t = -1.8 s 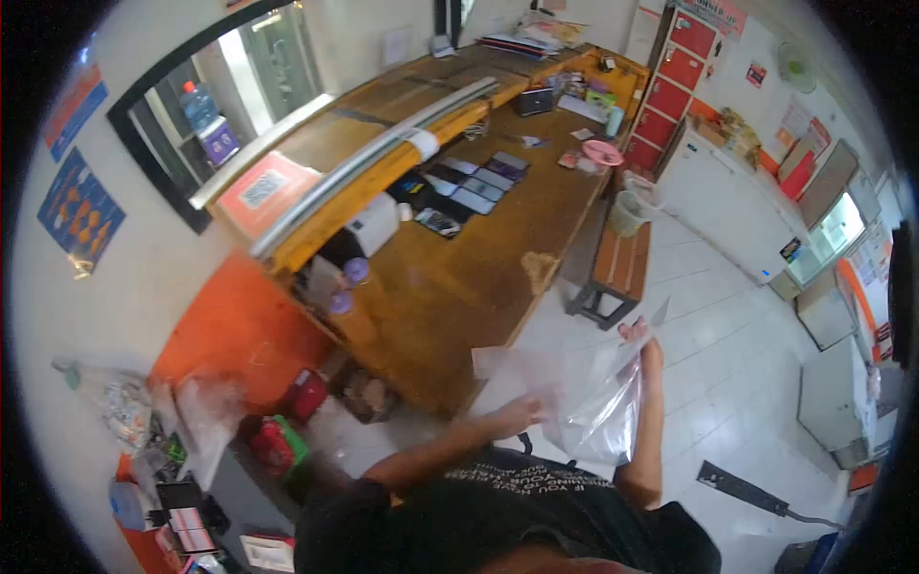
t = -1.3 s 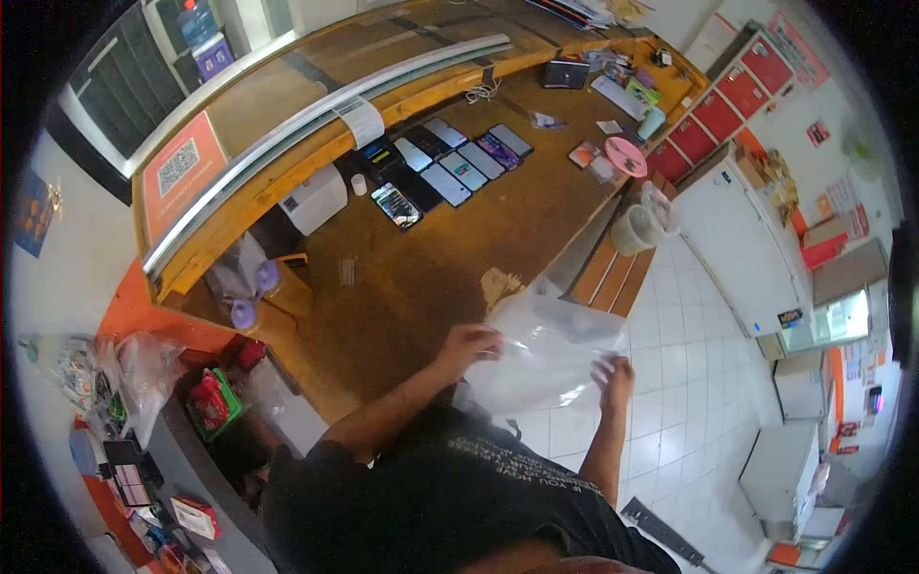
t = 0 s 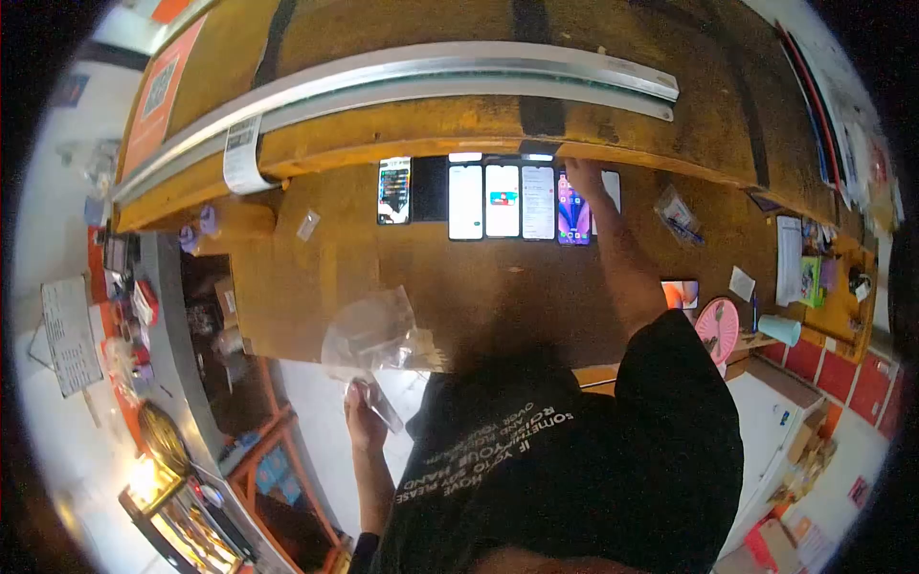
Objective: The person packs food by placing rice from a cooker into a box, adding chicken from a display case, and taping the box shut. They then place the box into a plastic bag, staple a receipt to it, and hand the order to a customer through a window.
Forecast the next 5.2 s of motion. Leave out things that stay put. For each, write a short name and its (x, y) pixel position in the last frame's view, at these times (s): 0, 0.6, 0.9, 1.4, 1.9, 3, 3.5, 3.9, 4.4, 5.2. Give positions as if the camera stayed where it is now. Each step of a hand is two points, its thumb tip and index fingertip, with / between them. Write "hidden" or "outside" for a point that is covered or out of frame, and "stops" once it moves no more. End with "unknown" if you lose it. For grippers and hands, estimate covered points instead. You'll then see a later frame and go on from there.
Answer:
clear plastic carrier bag: (373, 344) (371, 370) (373, 372) (381, 415) (297, 464) (174, 427) (157, 410) (136, 390) (134, 383) (136, 392)
left hand: (352, 390)/(359, 381) (379, 410)/(381, 405) (374, 421)/(376, 414) (370, 435)/(380, 429) (299, 464)/(302, 456) (185, 439)/(188, 437) (167, 415)/(168, 414) (144, 401)/(146, 400) (141, 392)/(143, 390) (141, 390)/(142, 393)
right hand: (562, 152)/(567, 136) (548, 135)/(556, 115) (547, 146)/(542, 131) (421, 329)/(397, 289) (267, 469)/(268, 458) (158, 429)/(161, 424) (139, 408)/(144, 402) (128, 388)/(130, 382) (122, 375)/(125, 367) (127, 382)/(127, 378)

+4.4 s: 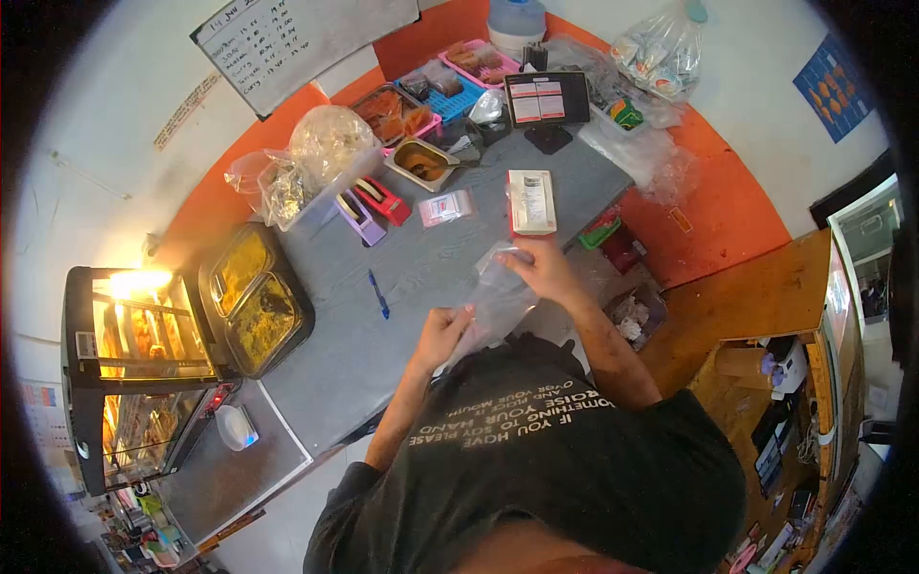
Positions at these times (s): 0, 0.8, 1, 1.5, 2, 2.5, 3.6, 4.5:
clear plastic carrier bag: (495, 298) (459, 303) (459, 253) (445, 257) (434, 216) (449, 308) (474, 238) (436, 254)
red and white food box: (530, 202) (530, 202) (530, 202) (530, 202) (530, 202) (530, 202) (425, 300) (423, 256)
left hand: (480, 323)/(485, 324) (456, 305)/(452, 312) (402, 276)/(393, 293) (449, 265)/(440, 264) (399, 254)/(394, 236) (382, 311)/(398, 315) (415, 273)/(432, 264) (434, 295)/(417, 294)
right hand: (501, 261)/(513, 258) (487, 279)/(496, 276) (534, 231)/(542, 231) (489, 276)/(493, 242) (562, 248)/(558, 240) (525, 331)/(518, 324) (452, 293)/(422, 230) (457, 271)/(428, 223)

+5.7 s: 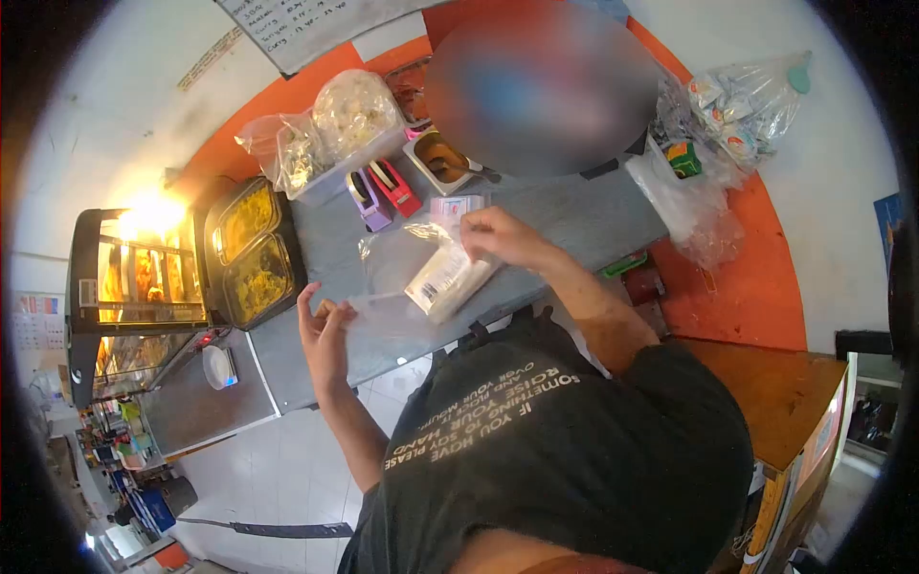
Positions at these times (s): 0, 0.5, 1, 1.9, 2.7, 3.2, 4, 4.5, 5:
clear plastic carrier bag: (419, 276) (418, 309) (423, 288) (448, 191) (432, 264) (429, 267) (447, 267) (426, 267) (422, 274)
red and white food box: (451, 278) (438, 305) (442, 310) (513, 201) (450, 264) stops
left hand: (342, 306)/(328, 289) (362, 348)/(335, 343) (428, 312)/(408, 287) (435, 204)/(430, 186) (438, 272)/(433, 274) (423, 279)/(428, 283) (429, 292)/(428, 284) (427, 282)/(426, 273) (435, 279)/(440, 272)
right hand: (461, 247)/(465, 249) (498, 237)/(498, 217) (434, 299)/(432, 269) (495, 244)/(502, 197) (479, 145)/(480, 146) (566, 145)/(574, 142) (500, 198)/(498, 193) (443, 276)/(440, 268) (449, 273)/(446, 263)

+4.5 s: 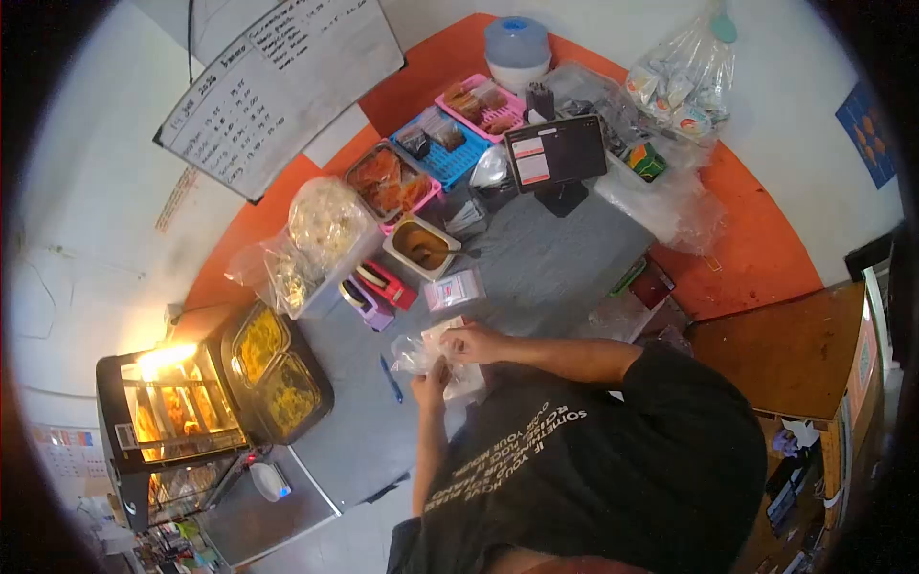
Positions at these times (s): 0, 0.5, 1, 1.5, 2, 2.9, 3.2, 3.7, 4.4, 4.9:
clear plastic carrier bag: (435, 359) (444, 359) (444, 358) (463, 349) (533, 279) (524, 283) stops
red and white food box: (454, 356) (462, 347) (462, 348) (473, 355) (546, 284) stops
left hand: (442, 367)/(438, 359) (447, 363)/(451, 354) (446, 363)/(452, 357) (468, 362)/(460, 350) (573, 287)/(572, 287) (640, 360)/(646, 354) (634, 353)/(631, 352) (645, 351)/(639, 351) (626, 354)/(623, 353) (633, 364)/(626, 357)
right hand: (454, 361)/(449, 353) (459, 355)/(454, 347) (462, 359)/(461, 343) (473, 337)/(473, 333) (689, 345)/(693, 337) (841, 408)/(845, 408) (837, 409)/(844, 408) (837, 410)/(841, 408) (764, 465)/(772, 458) (765, 420)/(774, 433)

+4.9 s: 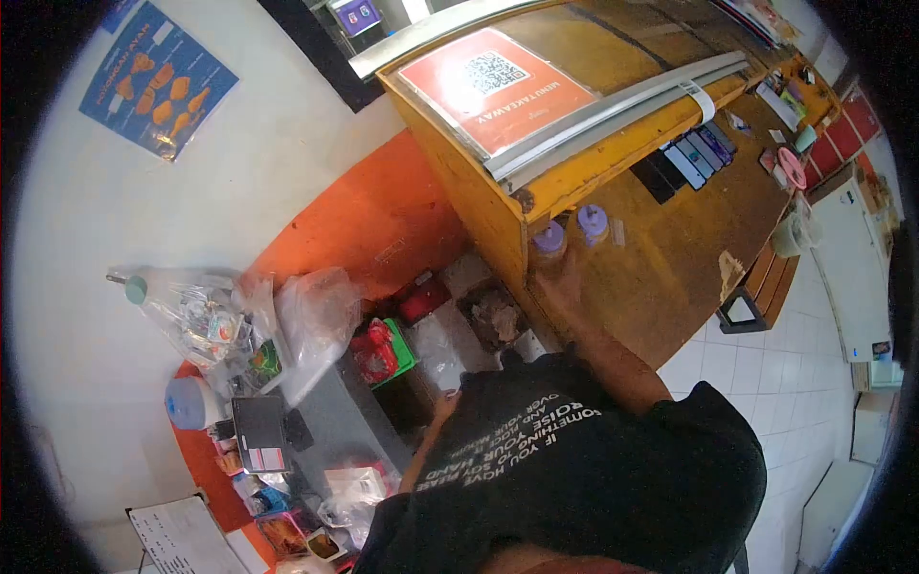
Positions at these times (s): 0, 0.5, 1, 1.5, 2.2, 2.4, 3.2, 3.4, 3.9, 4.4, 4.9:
clear plastic carrier bag: (438, 352) (438, 352) (438, 352) (438, 352) (438, 352) (446, 345) (358, 363) (352, 356) (316, 315) stops
left hand: (460, 390)/(456, 390) (458, 400)/(454, 397) (459, 396)/(454, 396) (492, 405)/(485, 398) (464, 424)/(446, 412) (463, 419)/(446, 413) (465, 412)/(449, 410) (478, 423)/(460, 417) (454, 434)/(452, 421) (433, 372)/(432, 370) (400, 363)/(412, 342)
right hand: (537, 271)/(566, 242) (539, 305)/(559, 274) (544, 324)/(552, 284) (501, 383)/(508, 380) (458, 350)/(457, 344) (460, 374)/(461, 374) (369, 375)/(365, 369) (407, 388)/(399, 373) (514, 396)/(518, 387) (401, 296)/(379, 277) outside

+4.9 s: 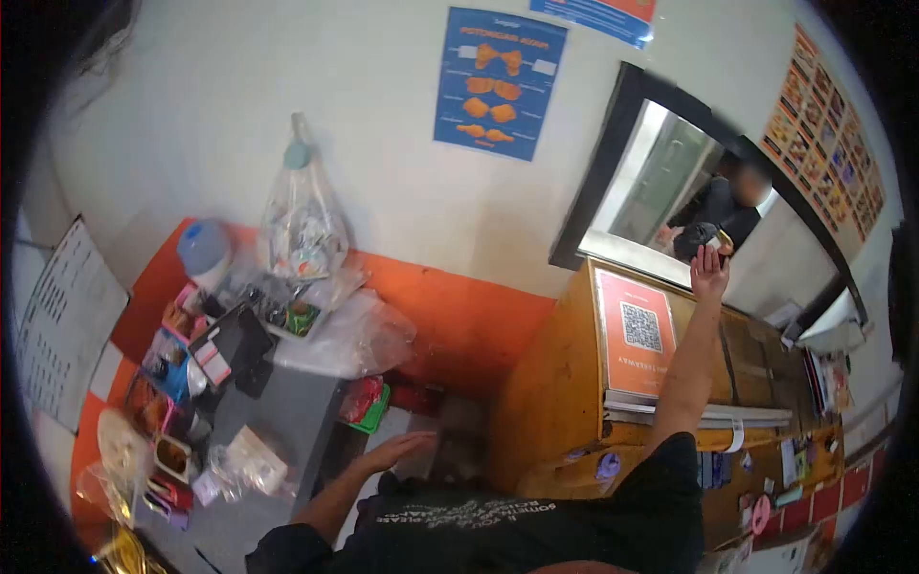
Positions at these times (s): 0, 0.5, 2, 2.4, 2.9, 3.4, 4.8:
white paper receipt: hidden (692, 246) (692, 246) (692, 246) (648, 272) (712, 260) (185, 541)
left hand: (420, 442)/(433, 436) (478, 516)/(496, 502) (484, 543)/(503, 525) (464, 547)/(484, 527) unknown
right hand: (729, 256)/(713, 247) (699, 283)/(688, 275) (692, 262)/(677, 268) (690, 256)/(669, 261) (665, 269)/(651, 268) (627, 422)/(621, 375) (182, 502)/(186, 501)

